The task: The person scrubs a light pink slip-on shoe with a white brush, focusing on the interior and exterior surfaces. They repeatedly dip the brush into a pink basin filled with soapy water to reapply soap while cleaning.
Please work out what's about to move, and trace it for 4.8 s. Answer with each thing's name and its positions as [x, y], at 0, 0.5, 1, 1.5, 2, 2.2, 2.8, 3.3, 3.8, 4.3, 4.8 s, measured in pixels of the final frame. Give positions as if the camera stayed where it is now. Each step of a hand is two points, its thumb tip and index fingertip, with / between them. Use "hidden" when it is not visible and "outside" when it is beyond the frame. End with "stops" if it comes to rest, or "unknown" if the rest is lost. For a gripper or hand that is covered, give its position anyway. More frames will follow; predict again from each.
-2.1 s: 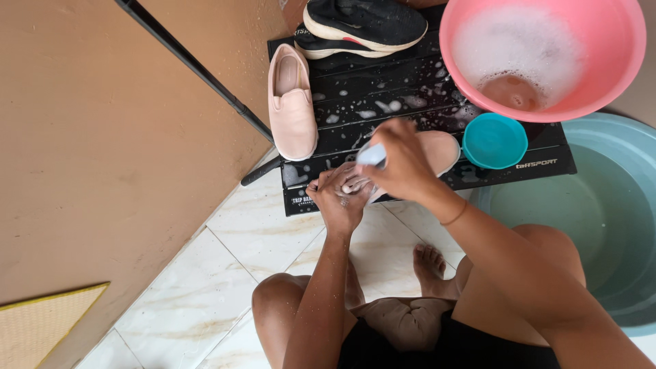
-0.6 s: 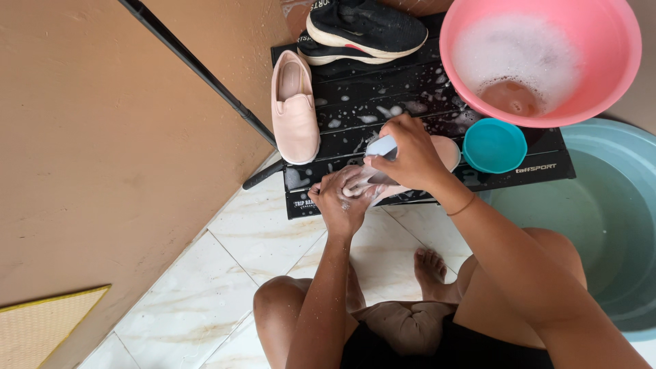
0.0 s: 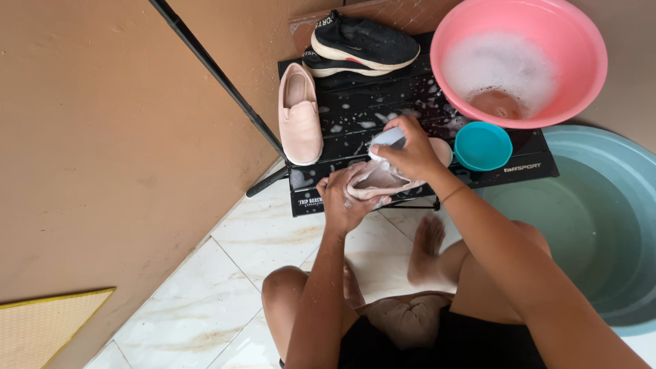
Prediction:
light pink slip-on shoe: [398, 173] [400, 175] [408, 156] stops
white scrub brush: [386, 139] [390, 140] [373, 178] [371, 177] [381, 166] [388, 159] [383, 164] [388, 160] [375, 177] stops
left hand: [387, 199]/[364, 165] [380, 202]/[366, 168] [380, 192]/[369, 177] [376, 188]/[368, 173] [378, 186]/[369, 177] [386, 197]/[366, 167] [376, 190]/[370, 175] [380, 187]/[369, 168] [380, 194]/[367, 179] [377, 191]/[367, 183] [376, 192]/[367, 187]
right hand: [373, 151]/[387, 130] [377, 152]/[394, 131] [363, 197]/[370, 167] [363, 192]/[371, 171] [373, 181]/[381, 159] [378, 178]/[385, 159] [374, 180]/[382, 162] [378, 173]/[388, 155] [366, 191]/[370, 172] [365, 188]/[371, 166] [362, 187]/[370, 169]

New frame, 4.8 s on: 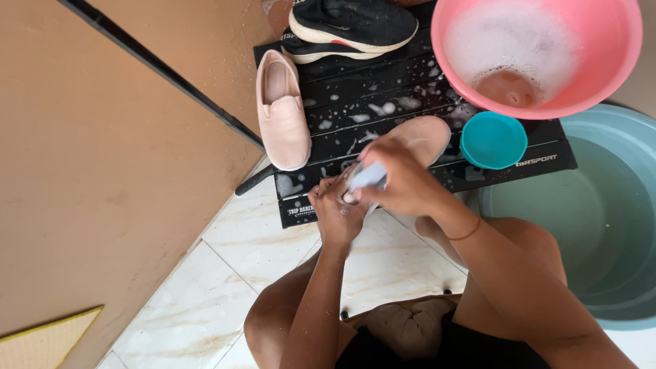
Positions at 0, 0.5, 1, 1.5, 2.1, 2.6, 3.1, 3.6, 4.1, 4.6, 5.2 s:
white scrub brush: [367, 176] [368, 170] [372, 167] [379, 157] [376, 175] [403, 132] [387, 152] [390, 146] [382, 145] [378, 150] [385, 141]
left hand: [371, 194]/[360, 190] [370, 196]/[357, 194] [374, 194]/[358, 172] [380, 194]/[357, 169] [380, 201]/[355, 165] [359, 183]/[350, 164] [354, 174]/[359, 176] [352, 176]/[358, 179] [353, 176]/[357, 175] [350, 181]/[358, 165] [348, 181]/[358, 163]
right hand: [355, 194]/[363, 172] [363, 184]/[367, 165] [364, 181]/[373, 162] [375, 173]/[381, 152] [372, 191]/[373, 172] [394, 145]/[403, 129] [383, 163]/[388, 149] [382, 156]/[389, 141] [374, 157]/[381, 140] stops

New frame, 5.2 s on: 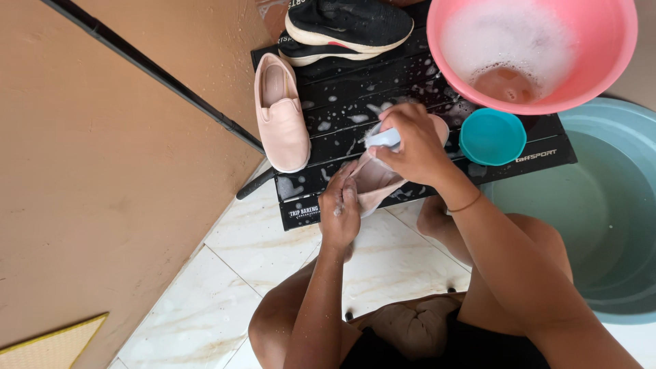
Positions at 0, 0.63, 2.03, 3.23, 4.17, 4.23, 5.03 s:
light pink slip-on shoe: [395, 164] [398, 155] [393, 163] [367, 150] [373, 145] [370, 146] [371, 151]
white scrub brush: [383, 139] [369, 172] [388, 137] [383, 154] [358, 188] [365, 173] [471, 70]
left hand: [347, 180]/[357, 162] [347, 181]/[357, 164] [350, 181]/[347, 159] [364, 185]/[356, 192] [359, 185]/[344, 205] [359, 185]/[344, 205] [344, 183]/[342, 184]
right hand: [369, 159]/[377, 143] [364, 190]/[370, 173] [380, 150]/[385, 133] [374, 168]/[385, 147] [354, 193]/[357, 167] [359, 189]/[363, 165] [448, 75]/[479, 58]

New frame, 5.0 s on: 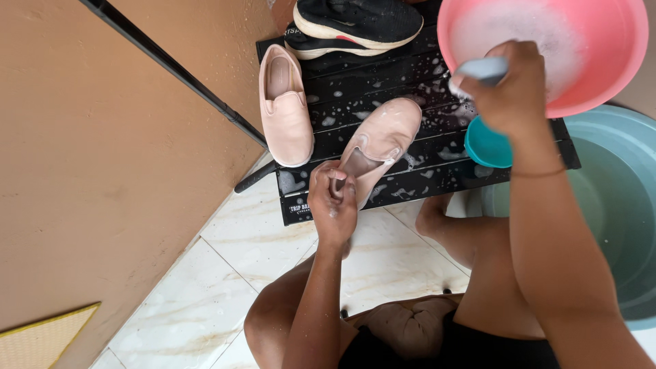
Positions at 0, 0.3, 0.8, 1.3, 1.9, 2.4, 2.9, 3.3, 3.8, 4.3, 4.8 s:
white scrub brush: [480, 72] [503, 72] [440, 118] [391, 148] [368, 185] [372, 181] [365, 197] [359, 179] [355, 176] [367, 168] [375, 171]
left hand: [348, 180]/[346, 182] [362, 185]/[352, 180] [346, 176]/[344, 176] [346, 178]/[343, 164] [347, 192]/[344, 165] [338, 177]/[342, 167] [332, 186]/[331, 166] stops
right hand: [457, 76]/[489, 60] [481, 87]/[509, 65] [417, 138]/[438, 111] [380, 156]/[393, 142] [362, 202]/[361, 186] [368, 194]/[361, 177] [361, 213]/[357, 195] [352, 194]/[350, 172] [345, 189]/[351, 170] [363, 182]/[367, 161] [370, 185]/[374, 166]

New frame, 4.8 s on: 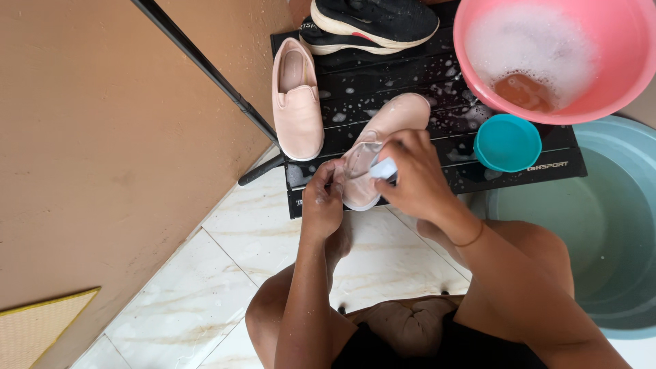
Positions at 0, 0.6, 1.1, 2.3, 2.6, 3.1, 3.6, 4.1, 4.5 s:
white scrub brush: [383, 169] [405, 157] [427, 147] [380, 165] [366, 184] [357, 191] [382, 191] [378, 182] [368, 178]
left hand: [336, 179]/[344, 160] [340, 180]/[349, 161] [359, 183]/[354, 181] [346, 186]/[349, 176] [344, 187]/[345, 176] [340, 185]/[347, 172] stops
right hand: [378, 183]/[383, 164] [397, 171]/[408, 155] [416, 160]/[426, 141] [370, 180]/[375, 158] [358, 198]/[359, 176] [342, 208]/[350, 189] [376, 207]/[379, 191] [373, 197]/[374, 180] [365, 189]/[364, 170]

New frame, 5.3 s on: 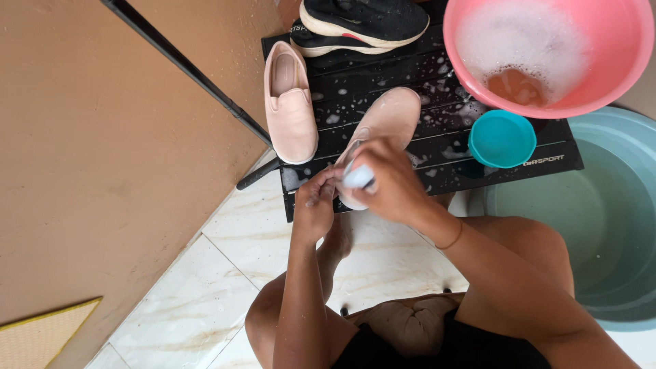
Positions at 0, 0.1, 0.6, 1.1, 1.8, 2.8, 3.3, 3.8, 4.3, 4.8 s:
light pink slip-on shoe: [379, 142] [379, 142] [378, 146] [378, 147] [377, 141] [377, 145] [380, 140] [385, 149] [391, 133] [379, 145]
white scrub brush: [359, 177] [361, 182] [507, 77] [513, 58] [376, 174] [362, 177] [353, 189] [383, 132] [399, 186] [425, 187]
left hand: [329, 181]/[344, 171] [328, 181]/[345, 171] [334, 197]/[350, 175] [347, 193]/[354, 169] [350, 175]/[344, 159] [332, 172]/[339, 157] [328, 178]/[328, 172] [360, 195]/[359, 166] [380, 196]/[369, 168] [389, 197]/[386, 181]
right hand: [352, 188]/[353, 169] [354, 195]/[355, 177] [491, 92]/[505, 79] [494, 61]/[517, 47] [372, 187]/[380, 167] [359, 190]/[359, 172] [350, 202]/[346, 182] [373, 140]/[384, 120] [390, 204]/[393, 178] [420, 213]/[428, 184]

